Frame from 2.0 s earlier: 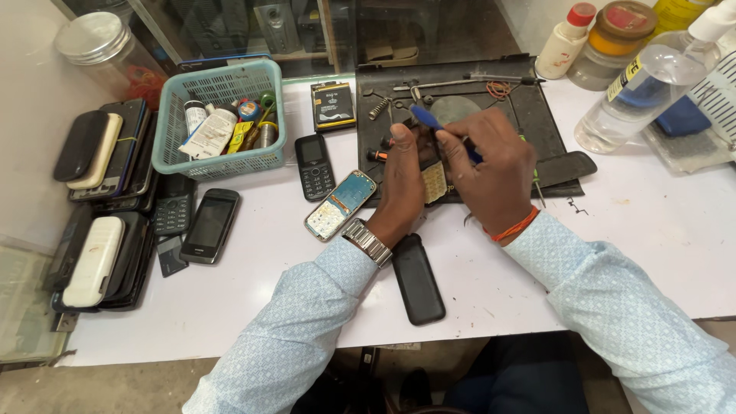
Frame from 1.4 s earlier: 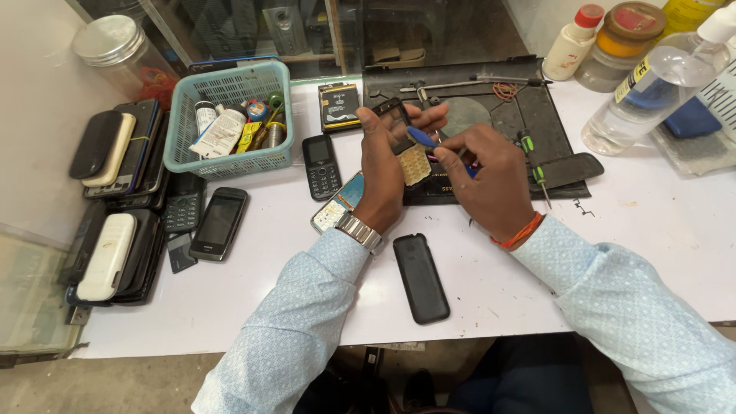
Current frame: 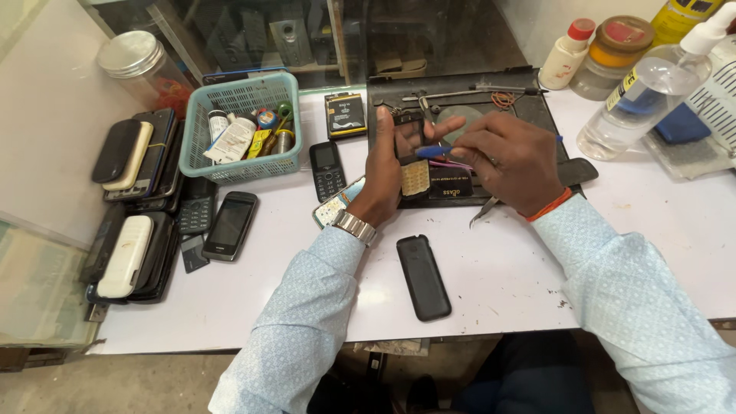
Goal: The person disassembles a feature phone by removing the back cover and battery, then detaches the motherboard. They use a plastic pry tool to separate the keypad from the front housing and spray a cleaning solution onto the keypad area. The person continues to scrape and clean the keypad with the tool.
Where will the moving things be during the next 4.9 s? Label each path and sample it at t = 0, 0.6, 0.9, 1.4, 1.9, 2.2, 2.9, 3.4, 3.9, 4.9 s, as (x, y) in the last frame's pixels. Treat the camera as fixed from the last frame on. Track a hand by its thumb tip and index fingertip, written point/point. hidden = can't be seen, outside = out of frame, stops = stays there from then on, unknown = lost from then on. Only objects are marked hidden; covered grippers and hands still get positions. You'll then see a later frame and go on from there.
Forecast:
black phone front housing with keypad: (412, 153) (415, 154) (422, 159) (421, 161) (427, 165) (430, 170) (435, 174) (428, 165) (430, 168) (390, 147)
blue plastic brush tool: (485, 147) (482, 151) (481, 147) (480, 152) (497, 137) (482, 152) (488, 149) (492, 140) (496, 135) (454, 188)
left hand: (380, 109)/(432, 141) (380, 109)/(431, 141) (384, 110)/(437, 140) (385, 107)/(439, 142) (391, 117)/(454, 139) (391, 124)/(454, 152) (400, 122)/(451, 167) (393, 121)/(448, 158) (396, 127)/(448, 156) (339, 110)/(396, 119)
right hand: (445, 156)/(454, 148) (446, 152)/(453, 146) (446, 145)/(459, 137) (449, 152)/(462, 145) (468, 129)/(480, 127) (448, 149)/(459, 143) (455, 142)/(465, 137) (456, 140)/(464, 135) (458, 136)/(465, 133) (426, 189)/(435, 180)

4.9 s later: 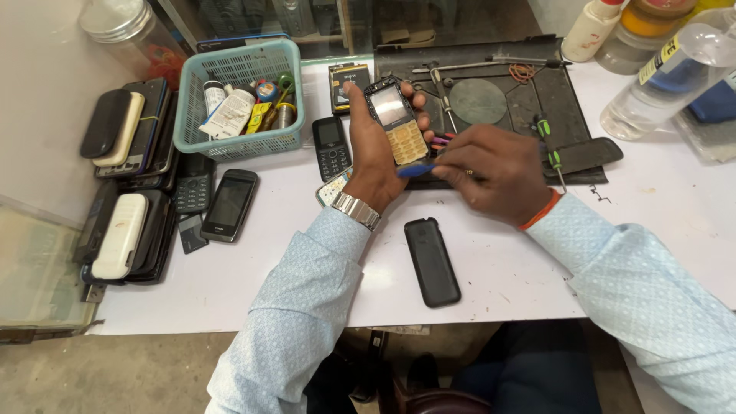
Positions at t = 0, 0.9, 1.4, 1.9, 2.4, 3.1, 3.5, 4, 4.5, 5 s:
black phone front housing with keypad: (398, 124) (435, 122) (459, 122) (435, 104) (424, 97) (467, 125) (458, 120) (447, 110) (427, 90) (429, 93)
blue plastic brush tool: (467, 169) (504, 170) stops
clear spray bottle: (667, 74) (667, 74) (667, 74) (667, 74) (667, 74) (667, 74) (667, 74) (667, 74) (680, 75) (582, 135)
left hand: (344, 82)/(406, 93) (383, 90)/(458, 90) (416, 99)/(472, 100) (442, 106)/(456, 101) (397, 93)/(452, 97) (441, 117)/(470, 154) (418, 103)/(463, 146) (412, 96)/(467, 125) (428, 93)/(442, 103) (435, 96)/(442, 88)
right hand: (436, 170)/(446, 160) (450, 141)/(447, 136) (453, 140)/(451, 127) (459, 135)/(458, 85) (467, 125)/(477, 81) (496, 95)/(457, 132) (518, 83)/(463, 93) (678, 18)/outside (665, 10)/outside (606, 107)/(620, 8)

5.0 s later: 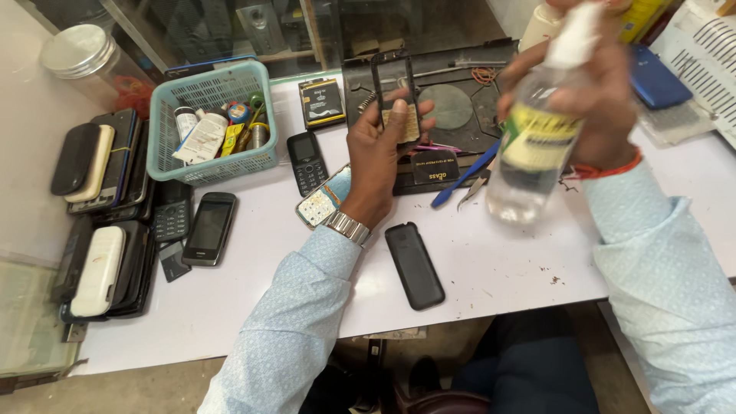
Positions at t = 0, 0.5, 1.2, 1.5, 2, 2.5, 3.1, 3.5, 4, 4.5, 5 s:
black phone front housing with keypad: (398, 101) (394, 105) (385, 114) (381, 112) (384, 111) (388, 110) (390, 115) (388, 116) (405, 121) (418, 122) (385, 105)
clear spray bottle: (543, 129) (496, 168) (479, 174) (483, 173) (477, 176) (477, 178) (481, 175) (484, 184) (483, 208) (492, 197) (490, 196)
left hand: (404, 103)/(410, 95) (391, 103)/(394, 75) (362, 100)/(398, 86) (358, 95)/(393, 80) (362, 96)/(389, 65) (365, 97)/(393, 64) (366, 101)/(401, 80) (367, 103)/(398, 85) (381, 107)/(420, 95) (389, 112)/(428, 75) (355, 98)/(396, 65)
right hand: (562, 101)/(563, 9) (486, 148)/(487, 55) (454, 174)/(481, 78) (459, 145)/(502, 72) (453, 146)/(498, 79) (449, 149)/(494, 86) (476, 133)/(475, 113) (545, 85)/(476, 146) (551, 134)/(474, 193) (542, 123)/(486, 176) (534, 124)/(482, 173)

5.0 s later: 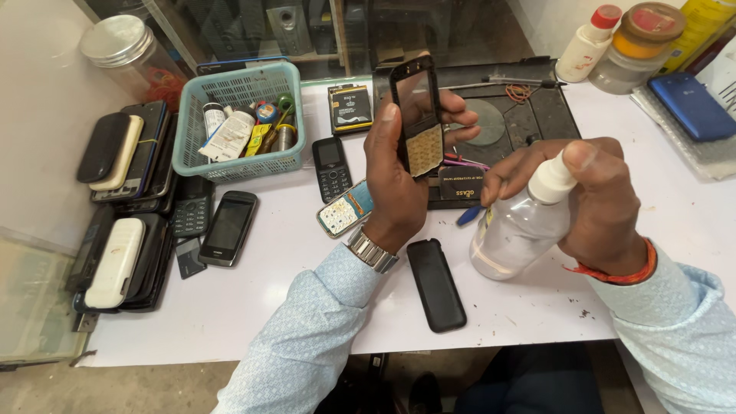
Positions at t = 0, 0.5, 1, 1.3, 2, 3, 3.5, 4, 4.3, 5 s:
black phone front housing with keypad: (417, 117) (395, 100) (371, 60) (383, 98) (418, 117) (393, 100) (361, 102) (410, 127) (402, 129) (383, 117)
clear spray bottle: (524, 222) (515, 222) (482, 210) (499, 201) (499, 204) (498, 206) (500, 200) (637, 111) (646, 82) (667, 86)
left hand: (388, 108)/(432, 77) (357, 94)/(416, 77) (331, 51)/(386, 26) (350, 76)/(391, 79) (382, 88)/(458, 70) (347, 86)/(423, 68) (340, 86)/(378, 71) (428, 125)/(421, 97) (427, 129)/(415, 126) (387, 100)/(391, 129)
right hand: (578, 150)/(513, 195) (545, 140)/(493, 186) (453, 114)/(434, 170) (498, 107)/(468, 173) (505, 112)/(470, 178) (502, 116)/(470, 172) (507, 95)/(473, 158) outside/(663, 34) outside/(649, 29) (547, 43)/(555, 42)

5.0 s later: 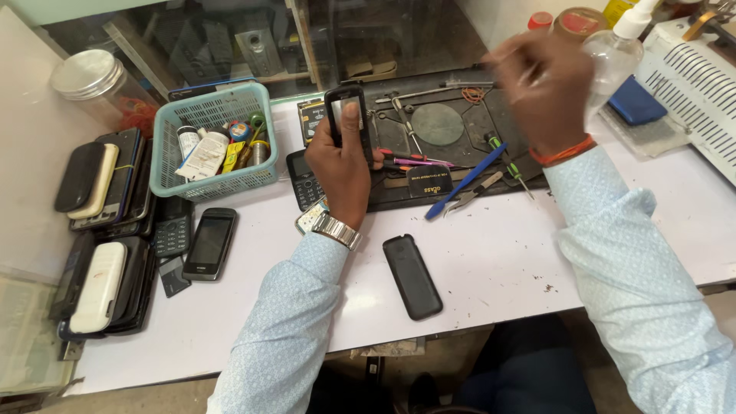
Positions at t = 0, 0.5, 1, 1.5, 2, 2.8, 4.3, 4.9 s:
black phone front housing with keypad: (351, 127) (341, 126) (365, 121) (381, 133) (393, 133) (399, 139) (395, 136) (402, 139)
blue plastic brush tool: (467, 182) (459, 183) (475, 115) (450, 129) (444, 142) (446, 135) (450, 134) (444, 144)
left hand: (352, 110)/(360, 137) (340, 97)/(342, 113) (337, 105)/(378, 82) (355, 112)/(385, 90) (365, 112)/(403, 90) (365, 115)/(411, 100) (361, 116)/(396, 87) (370, 119)/(411, 99)
right hand: (490, 48)/(497, 47) (445, 209)/(445, 194) (442, 114)/(443, 104) (421, 130)/(415, 117) (423, 135)/(417, 121) (423, 132)/(424, 126) (426, 132)/(430, 128) (418, 137)/(424, 130)

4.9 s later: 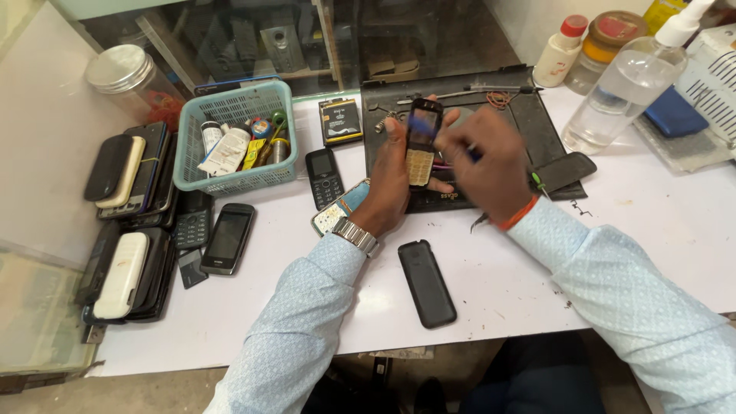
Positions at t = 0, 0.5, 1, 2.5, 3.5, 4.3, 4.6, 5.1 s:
black phone front housing with keypad: (422, 143) (421, 144) (419, 145) (391, 128) (377, 127) (375, 128) (374, 128) (394, 130)
blue plastic brush tool: (466, 149) (467, 141) (459, 155) (468, 147) (445, 176) (438, 178) (444, 162) (441, 181)
left hand: (391, 121)/(433, 101) (384, 123)/(439, 109) (371, 123)/(438, 115) (369, 107)/(404, 98) (334, 113)/(396, 118) (335, 115)/(391, 122) (337, 115)/(389, 118) (368, 109)/(397, 88)
right hand: (439, 141)/(445, 134) (440, 141)/(446, 135) (436, 146)/(441, 140) (444, 140)/(455, 136) (421, 171)/(429, 163) (412, 171)/(418, 162) (415, 166)/(421, 161) (413, 181)/(419, 172)

